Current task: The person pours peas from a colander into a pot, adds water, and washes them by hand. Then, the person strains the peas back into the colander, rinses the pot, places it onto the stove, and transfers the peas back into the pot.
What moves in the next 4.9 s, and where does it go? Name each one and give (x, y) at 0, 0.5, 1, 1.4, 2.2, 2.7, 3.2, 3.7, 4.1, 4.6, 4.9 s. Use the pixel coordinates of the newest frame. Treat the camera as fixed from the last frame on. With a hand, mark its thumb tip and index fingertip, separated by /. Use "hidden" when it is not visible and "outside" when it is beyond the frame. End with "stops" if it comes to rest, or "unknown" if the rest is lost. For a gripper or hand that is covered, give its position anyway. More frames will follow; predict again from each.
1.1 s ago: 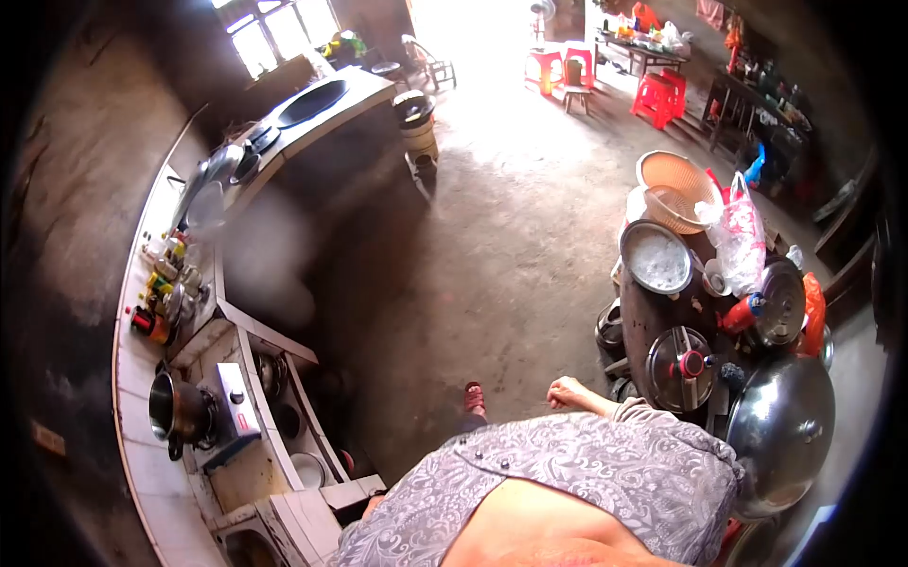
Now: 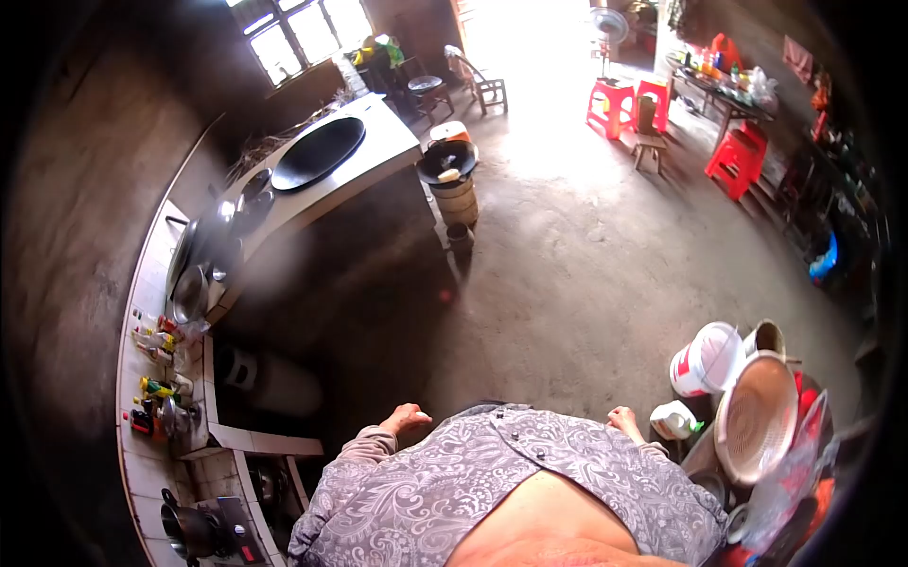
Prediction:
left hand: (432, 423)/(423, 420) (428, 309)/(423, 311) (526, 194)/(522, 197) (554, 155)/(549, 159) (491, 194)/(485, 198) (502, 172)/(497, 177) (491, 170)/(487, 173) (495, 173)/(491, 175) (488, 181)/(485, 184) (485, 184)/(480, 187) (479, 192)/(475, 194)
right hand: (611, 414)/(608, 415) (608, 323)/(607, 325) (619, 251)/(618, 254) (644, 197)/(643, 200) (630, 185)/(630, 192) (629, 194)/(627, 200) (646, 209)/(642, 213) (637, 203)/(634, 208) (637, 206)/(633, 211) (636, 206)/(635, 213) (634, 200)/(635, 206)

